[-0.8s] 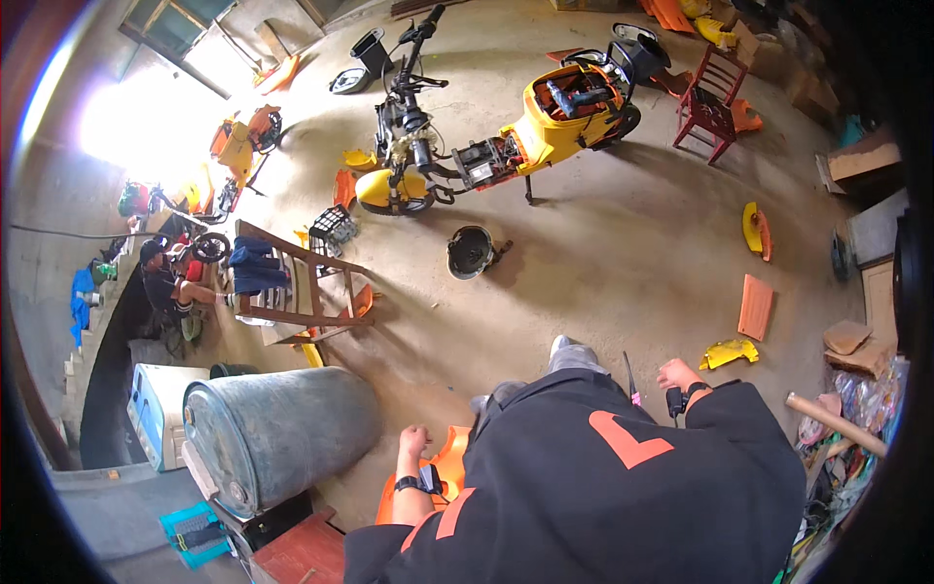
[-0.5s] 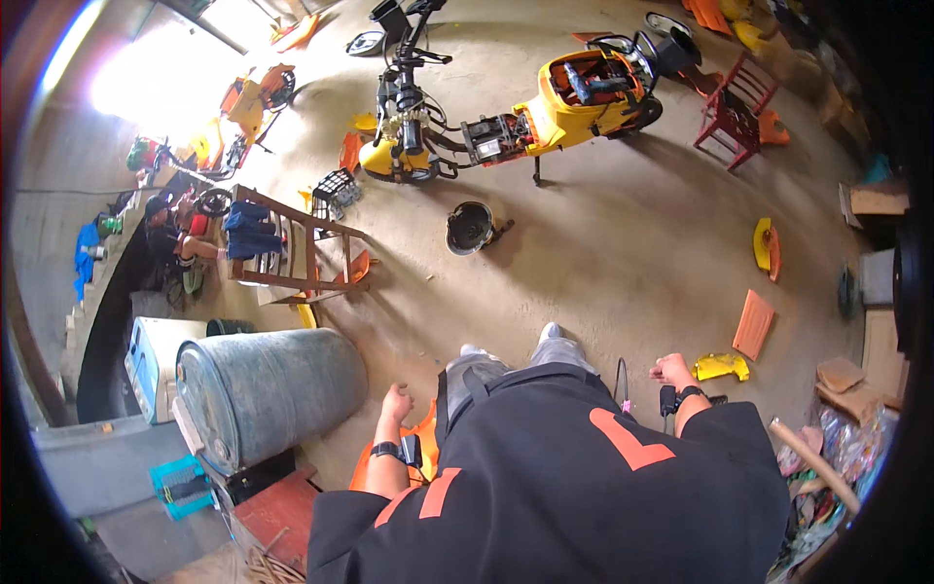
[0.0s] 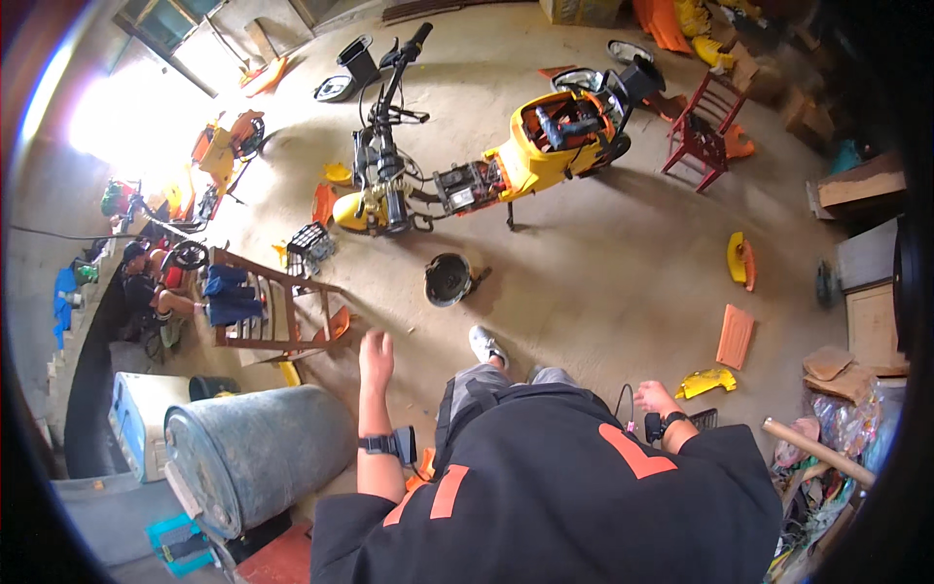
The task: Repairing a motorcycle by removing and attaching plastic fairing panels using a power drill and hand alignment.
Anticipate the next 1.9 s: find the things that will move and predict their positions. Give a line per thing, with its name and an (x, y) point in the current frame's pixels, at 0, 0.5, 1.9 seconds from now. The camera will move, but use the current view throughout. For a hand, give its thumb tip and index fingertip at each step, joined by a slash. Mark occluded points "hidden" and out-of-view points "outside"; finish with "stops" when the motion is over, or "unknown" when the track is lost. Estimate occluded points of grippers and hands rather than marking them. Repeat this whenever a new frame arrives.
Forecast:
left hand: (387, 337)/(381, 331) (424, 190)/(383, 163) (469, 208)/(409, 196)
right hand: (639, 389)/(637, 384) (649, 380)/(647, 375) (632, 217)/(628, 218)

